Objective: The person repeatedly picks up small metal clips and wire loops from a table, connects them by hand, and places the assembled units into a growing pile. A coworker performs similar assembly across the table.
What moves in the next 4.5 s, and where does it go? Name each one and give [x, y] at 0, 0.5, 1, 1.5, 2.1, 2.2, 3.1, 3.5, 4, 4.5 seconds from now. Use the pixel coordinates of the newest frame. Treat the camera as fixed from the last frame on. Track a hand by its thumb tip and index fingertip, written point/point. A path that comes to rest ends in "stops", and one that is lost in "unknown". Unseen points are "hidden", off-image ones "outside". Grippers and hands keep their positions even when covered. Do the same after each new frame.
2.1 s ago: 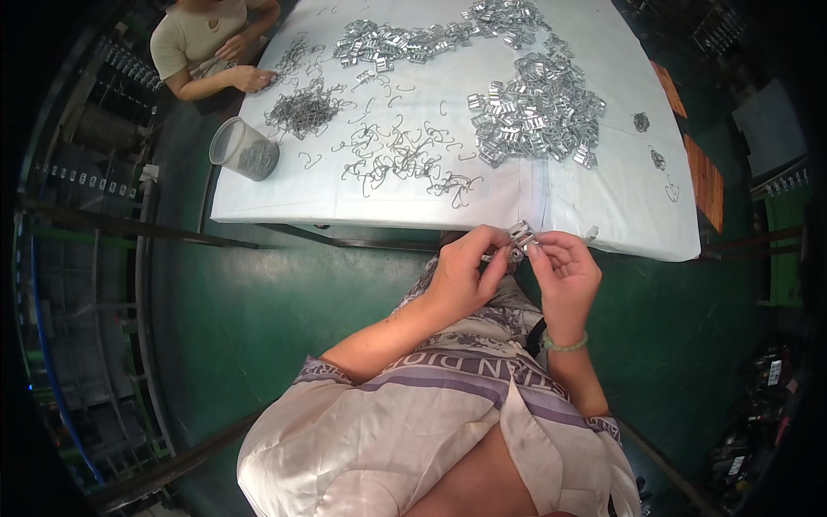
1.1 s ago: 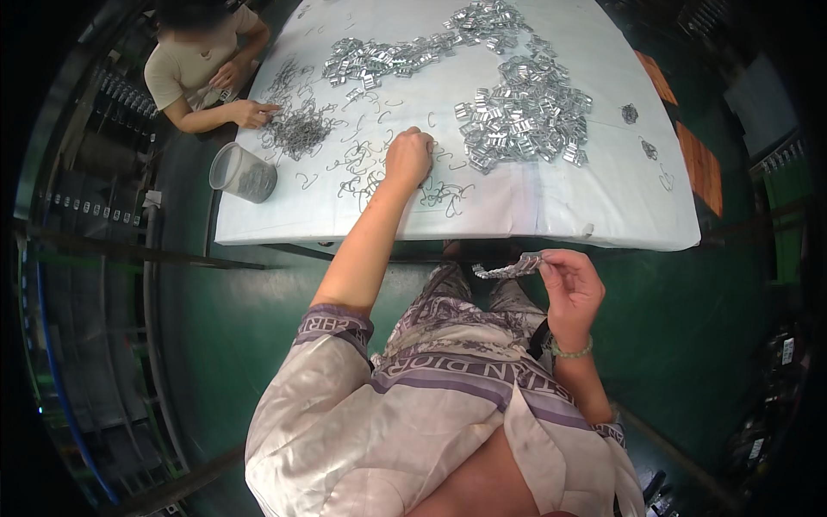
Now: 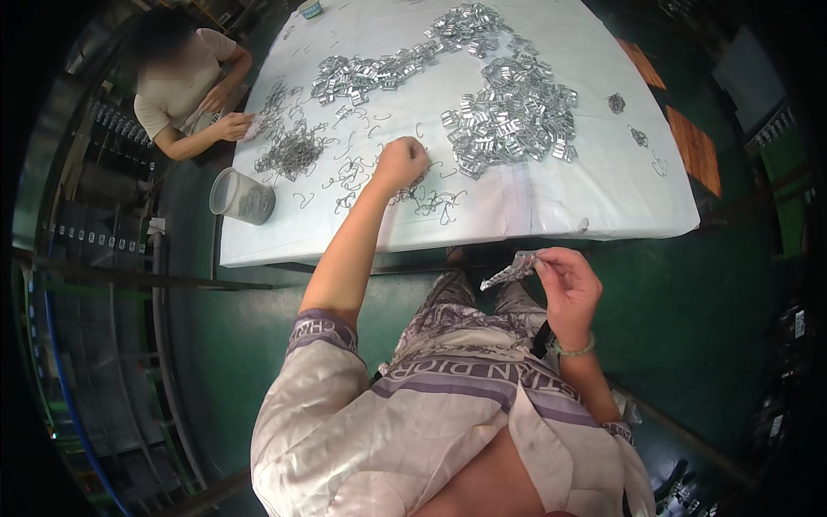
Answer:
silver metal clip: hidden hidden hidden hidden [569, 158] [566, 159] [569, 174] [574, 176] [527, 227] [517, 238]
thin wire hook: [420, 150] [506, 243] [514, 247] [509, 250] [501, 259] [501, 260] [509, 264] [509, 263] [511, 242] [508, 251]
left hand: [425, 157]/[421, 158] [502, 246]/[501, 242] [510, 249]/[510, 246] [500, 253]/[503, 249] [491, 264]/[496, 261] [490, 264]/[495, 261] [499, 268]/[504, 265] [500, 267]/[503, 263] [505, 248]/[506, 243] [507, 258]/[507, 255]
right hand: [541, 265]/[543, 255] [534, 254]/[540, 238] [530, 259]/[536, 242] [550, 237]/[553, 222] [560, 164]/[571, 162] [557, 173]/[567, 169] [556, 181]/[575, 186] [574, 172]/[585, 178] [535, 234]/[522, 229] [523, 244]/[512, 237]

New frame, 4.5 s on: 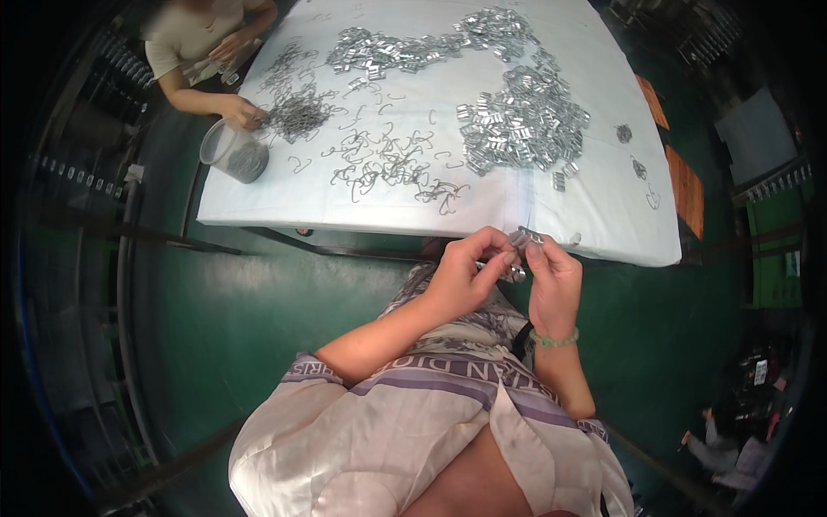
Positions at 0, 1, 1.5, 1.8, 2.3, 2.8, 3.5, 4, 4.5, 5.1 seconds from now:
long chain of metal clips: [514, 265] [535, 273] [538, 262] [541, 258] [505, 264] [525, 224] [616, 339] [648, 502] outside outside
silver metal clip: [525, 239] [565, 257] [578, 243] [577, 248] hidden hidden hidden hidden hidden hidden
thin wire hook: [300, 164] [302, 162] [355, 140] [585, 234] hidden hidden hidden hidden hidden hidden
left hand: [511, 257]/[512, 254] [294, 156]/[294, 158] [358, 139]/[357, 139] [554, 248]/[552, 243] [585, 256]/[588, 252] [636, 294]/[640, 296] [656, 343]/[671, 342] [653, 362]/[666, 364] [644, 375]/[655, 377] [630, 383]/[642, 385]
right hand: [530, 246]/[519, 238] [569, 263]/[559, 251] [583, 251]/[575, 238] [577, 257]/[576, 246] [573, 272]/[581, 261] [609, 288]/[624, 269] [704, 411]/[716, 398] unknown

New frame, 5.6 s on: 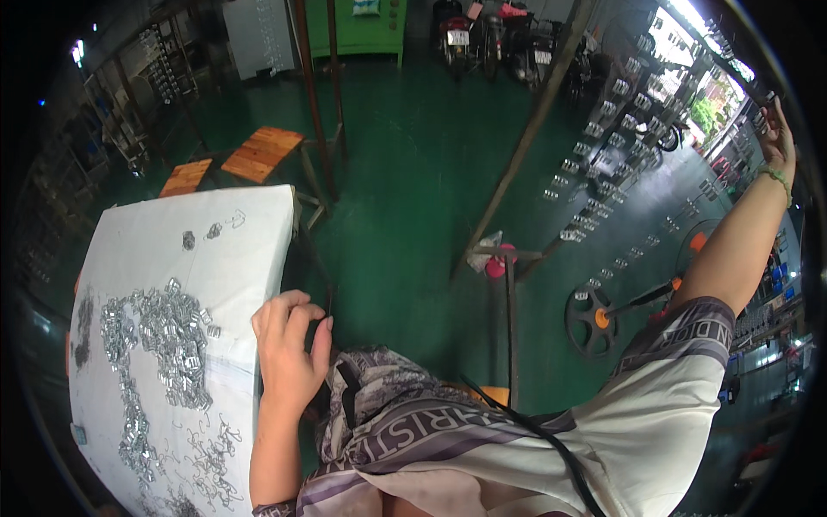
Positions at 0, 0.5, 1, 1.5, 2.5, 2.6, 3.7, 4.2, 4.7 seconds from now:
long chain of metal clips: [653, 242] [631, 254] [631, 254] [631, 253] [628, 257] [625, 255] [631, 257] [630, 256] [622, 252]
left hand: [323, 325]/[319, 319] [320, 331]/[314, 325] [322, 336]/[317, 330] [323, 338]/[317, 333] stops

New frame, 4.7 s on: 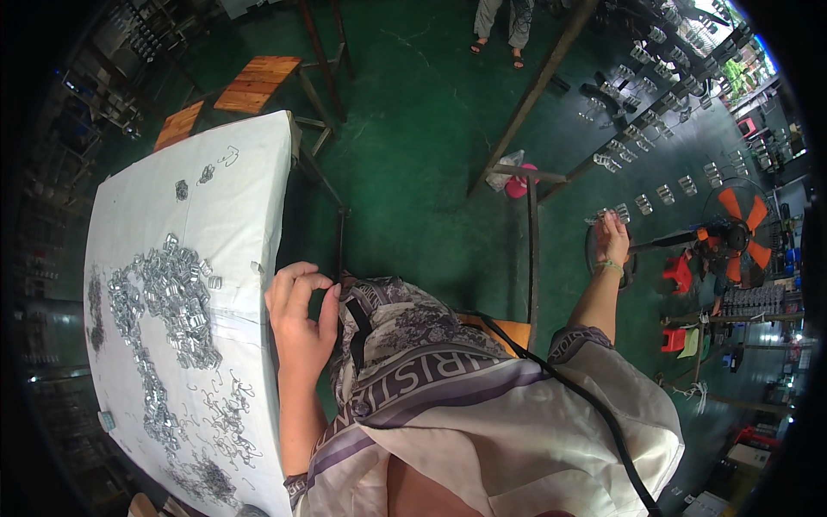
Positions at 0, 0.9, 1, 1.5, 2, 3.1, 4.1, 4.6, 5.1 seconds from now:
long chain of metal clips: [663, 195] [684, 227] [684, 227] hidden hidden hidden hidden hidden hidden
short chain of metal clips: [598, 217] [492, 187] [440, 191] [276, 334] [241, 327] [189, 419] stops
right hand: [607, 215]/[611, 212] [497, 183]/[497, 175] [445, 188]/[443, 180] [264, 321]/[256, 318] [219, 316]/[210, 309] [226, 421]/[233, 395] unknown

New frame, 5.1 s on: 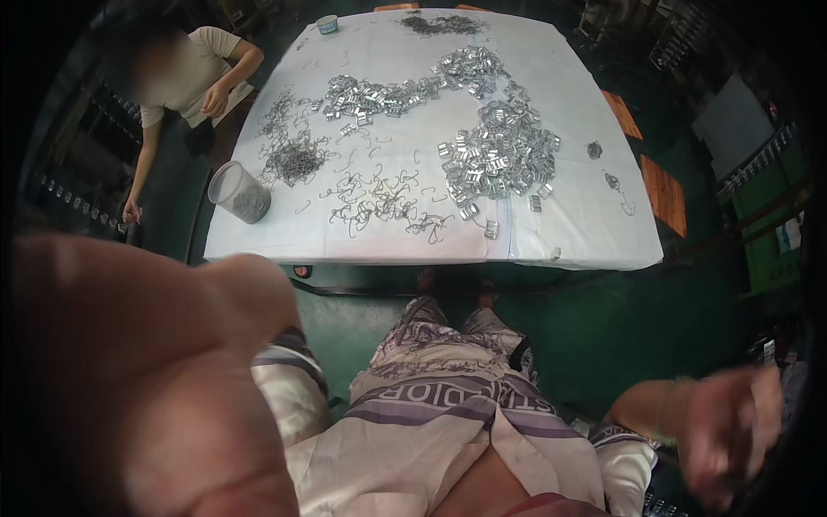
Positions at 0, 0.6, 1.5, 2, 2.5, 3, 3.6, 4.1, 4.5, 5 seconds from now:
short chain of metal clips: [482, 221] [482, 221] [480, 207] [495, 196] [504, 190] [518, 201] [519, 189] [519, 190] [515, 193] [518, 202]
left hand: outside [434, 215]/[432, 206] [463, 216]/[464, 202] [479, 198]/[483, 188] [488, 194]/[491, 190] [481, 195]/[481, 192] [498, 184]/[494, 181] [503, 184]/[497, 183] [497, 188]/[495, 184] [490, 201]/[489, 199]
right hand: [714, 446]/[736, 399] [503, 226]/[506, 221] [482, 205]/[481, 203] [499, 196]/[498, 194] [507, 191]/[504, 189] [516, 189]/[513, 189] [515, 191]/[518, 188] [513, 195]/[515, 192] [531, 196]/[527, 196] [522, 208]/[531, 197]

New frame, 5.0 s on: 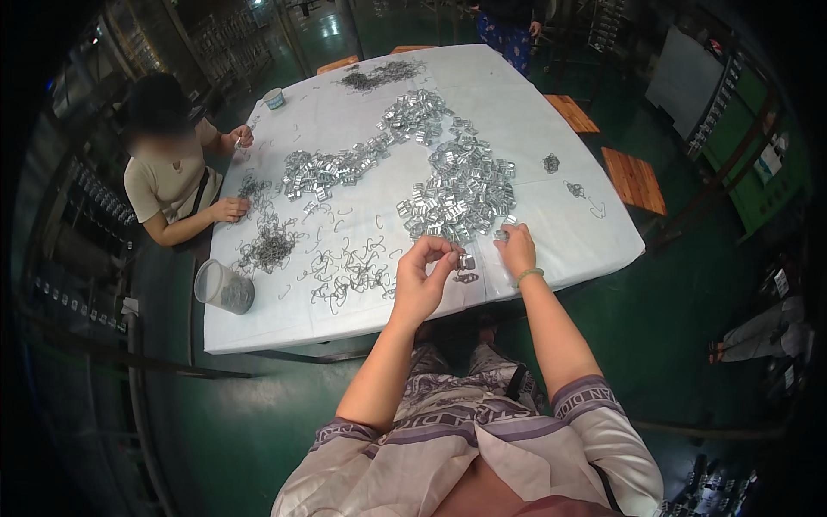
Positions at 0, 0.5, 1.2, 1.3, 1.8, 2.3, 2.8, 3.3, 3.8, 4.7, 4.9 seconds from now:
short chain of metal clips: [465, 268] [477, 283] [495, 290] [497, 292] [498, 290] [506, 283] [508, 277] [513, 301] [503, 299] [503, 320] [501, 319]
silver metal clip: [501, 235] [505, 248] [510, 250] [509, 250] [511, 248] [513, 251] [510, 254] [514, 272] [511, 278] [501, 290] [498, 294]
left hand: [454, 255]/[452, 254] [468, 268]/[465, 266] [489, 277]/[487, 275] [490, 279]/[488, 277] [492, 279]/[489, 277] [498, 274]/[493, 272] [501, 273]/[496, 273] [507, 293]/[502, 292] [501, 297]/[497, 296] [496, 310]/[489, 310] [494, 309]/[488, 310]
right hand: [498, 243]/[504, 230] [502, 256]/[502, 240] [513, 255]/[518, 233] [512, 258]/[516, 237] [515, 258]/[518, 240] [519, 264]/[523, 242] [517, 266]/[521, 244] [525, 278]/[526, 258] [524, 286]/[522, 268] unknown

